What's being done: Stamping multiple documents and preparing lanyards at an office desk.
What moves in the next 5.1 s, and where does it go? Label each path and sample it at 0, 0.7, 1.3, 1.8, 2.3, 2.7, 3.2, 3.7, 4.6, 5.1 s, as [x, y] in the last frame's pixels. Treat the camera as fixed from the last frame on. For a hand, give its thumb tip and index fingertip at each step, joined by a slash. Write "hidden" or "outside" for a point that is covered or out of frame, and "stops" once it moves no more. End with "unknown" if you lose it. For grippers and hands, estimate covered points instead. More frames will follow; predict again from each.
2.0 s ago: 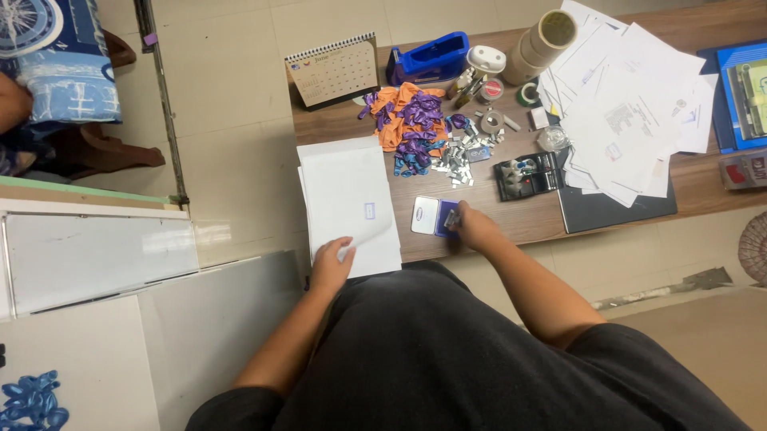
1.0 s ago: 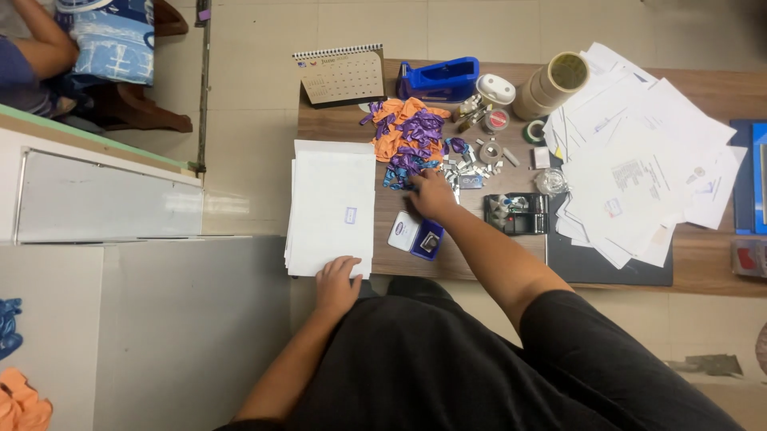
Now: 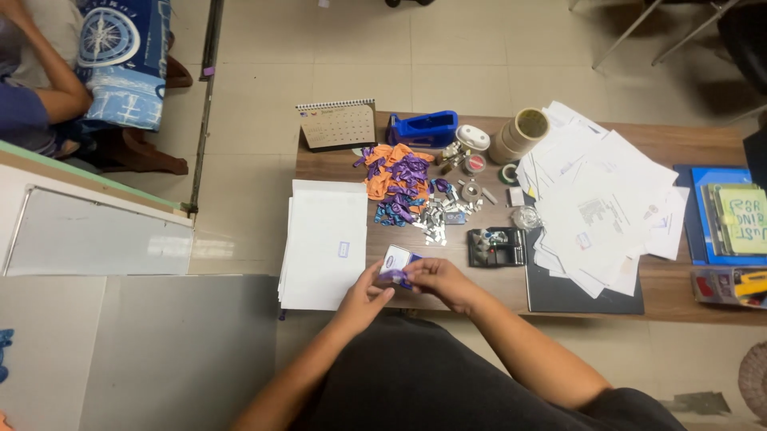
purple balloon: [397, 277] [309, 317] outside outside hidden hidden hidden hidden hidden hidden
purple balloon: hidden hidden hidden hidden hidden hidden hidden hidden [303, 268] [101, 385]
left hand: [391, 291]/[381, 261] [300, 329]/[296, 322] outside outside outside [244, 329]/[237, 315] [370, 288]/[371, 269] [377, 283]/[380, 268] [295, 287]/[287, 265] [73, 417]/[69, 406]
right hand: [412, 278]/[407, 274] [333, 305]/[328, 301] outside outside outside/[72, 421] [314, 294]/[313, 284] [410, 251]/[405, 238] [411, 244]/[407, 230] [307, 273]/[300, 266] [122, 357]/[113, 354]

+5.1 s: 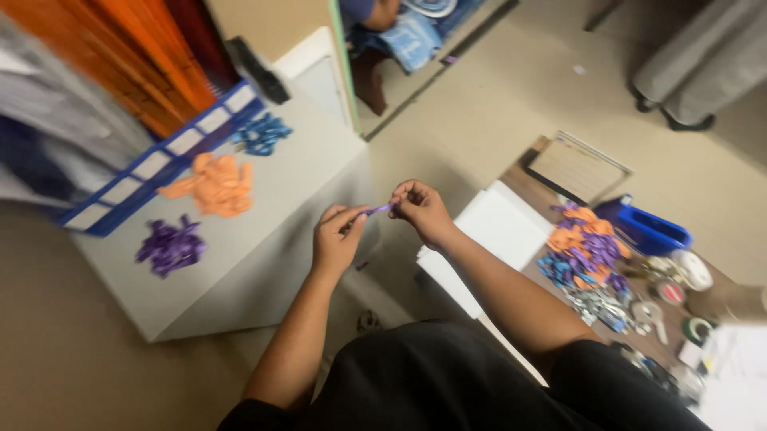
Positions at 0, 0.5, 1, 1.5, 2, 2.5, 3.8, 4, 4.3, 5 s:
purple balloon: [380, 210] [156, 242] [129, 282] hidden hidden hidden hidden hidden hidden hidden
purple balloon: hidden hidden hidden hidden hidden hidden [634, 286] [631, 290] [579, 270] [320, 204]
left hand: [363, 215]/[365, 207] [131, 262]/[121, 251] [122, 300]/[76, 298] [231, 226]/[212, 207] [456, 245]/[463, 230] [553, 285]/[562, 273] [623, 298]/[642, 273] [610, 290]/[620, 279] [564, 269]/[570, 263] [304, 214]/[305, 214]
right hand: [396, 203]/[394, 197] [187, 229]/[179, 214] [145, 257]/[137, 236] [281, 201]/[280, 189] [500, 241]/[502, 229] [585, 288]/[586, 279] [636, 297]/[639, 289] [637, 291]/[635, 288] [589, 278]/[585, 272] [342, 198]/[339, 183]

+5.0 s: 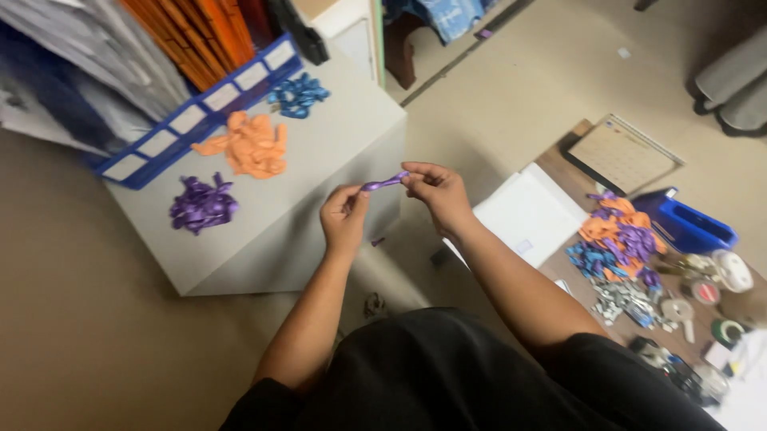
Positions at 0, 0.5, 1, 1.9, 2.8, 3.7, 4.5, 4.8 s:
purple balloon: [385, 183] [179, 203] [146, 224] hidden hidden hidden hidden hidden
purple balloon: hidden hidden hidden hidden hidden [646, 282] [640, 291] [578, 256]
left hand: [366, 192]/[367, 191] [162, 210]/[159, 204] [132, 239]/[121, 228] [417, 237]/[426, 232] [583, 286]/[590, 279] [602, 277]/[611, 270] [627, 285]/[629, 281] [561, 255]/[565, 251]
right hand: [408, 180]/[406, 165] [206, 202]/[199, 195] [173, 208]/[164, 190] [465, 240]/[466, 229] [622, 299]/[622, 290] [652, 281]/[650, 278] [639, 304]/[641, 296] [582, 266]/[584, 256]

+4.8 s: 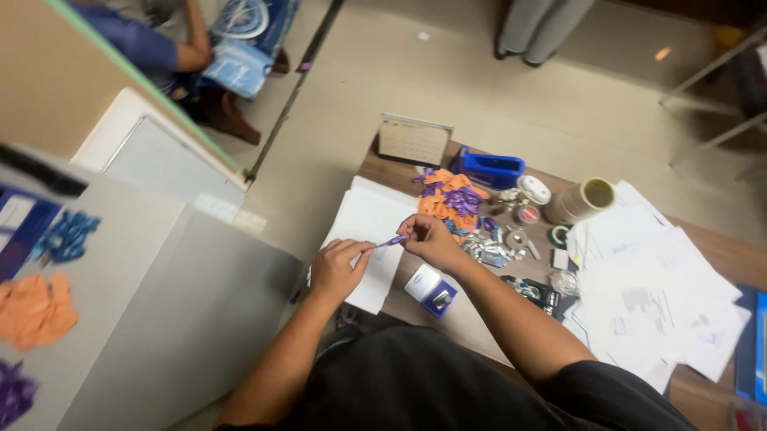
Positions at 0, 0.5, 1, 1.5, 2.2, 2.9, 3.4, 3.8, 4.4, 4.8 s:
purple balloon: [391, 242] [259, 261] [24, 345] outside hidden hidden hidden hidden hidden hidden
purple balloon: hidden hidden hidden hidden hidden hidden hidden [474, 240] [510, 242] [503, 246]
left hand: [369, 252]/[371, 246] [231, 276]/[231, 270] [5, 371]/[3, 362] outside [132, 318]/[132, 308] [392, 266]/[397, 255] [417, 268]/[423, 259] [428, 261]/[434, 254] [506, 255]/[514, 233] [492, 247]/[489, 244]
right hand: [404, 245]/[400, 237] [282, 254]/[275, 250] [61, 335]/[40, 328] outside [212, 269]/[209, 257] [445, 265]/[443, 252] [457, 252]/[450, 236] [473, 243]/[473, 239] [523, 247]/[529, 240] [523, 249]/[529, 240]

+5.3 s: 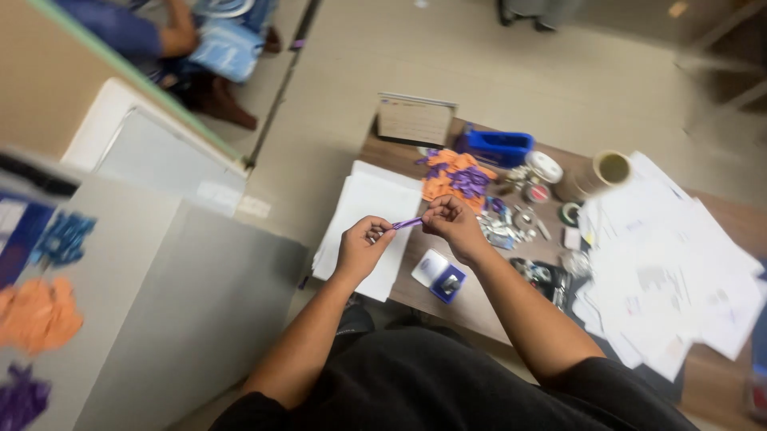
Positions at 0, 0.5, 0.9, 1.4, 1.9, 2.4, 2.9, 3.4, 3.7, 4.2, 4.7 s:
purple balloon: [407, 223] [202, 267] [17, 359] outside hidden hidden hidden hidden hidden hidden hidden
left hand: [394, 233]/[390, 229] [187, 279]/[185, 274] [4, 380]/outside outside outside [225, 287]/[223, 273] [365, 264]/[368, 250] [395, 261]/[399, 250] [391, 261]/[396, 251] [391, 261]/[396, 253] [426, 255]/[433, 244]
right hand: [429, 217]/[431, 206] [225, 262]/[219, 247] [49, 343]/[36, 329] outside [33, 345]/[15, 338] [273, 259]/[273, 250] [424, 250]/[425, 245] [428, 248]/[425, 222] [457, 249]/[462, 227] [445, 251]/[438, 238] [470, 236]/[472, 228]

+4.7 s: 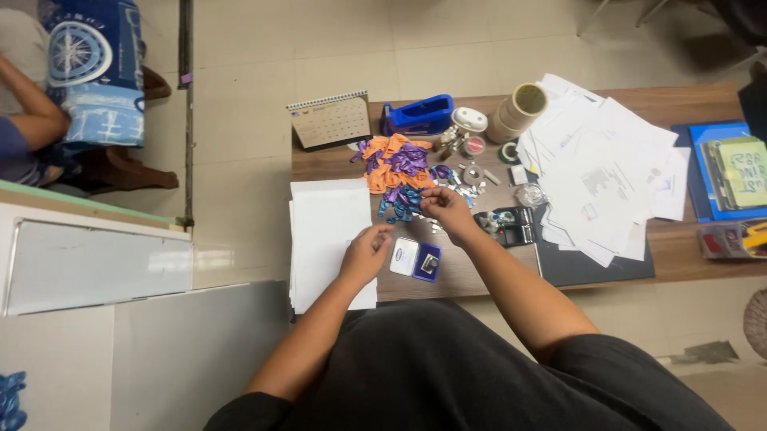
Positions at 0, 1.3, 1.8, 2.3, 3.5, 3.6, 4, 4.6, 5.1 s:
purple balloon: [423, 204] [212, 327] outside outside hidden hidden hidden hidden hidden
left hand: [390, 242]/[392, 228] [209, 338]/[204, 328] outside outside [251, 350]/[247, 332] [277, 331]/[275, 314] [335, 300]/[334, 285] [330, 291]/[331, 279] [376, 282]/[376, 271]
right hand: [424, 205]/[423, 197] [224, 310]/[217, 302] outside outside [264, 319]/[255, 306] [300, 301]/[292, 289] [365, 254]/[357, 234] [373, 228]/[366, 213] [383, 266]/[380, 252]

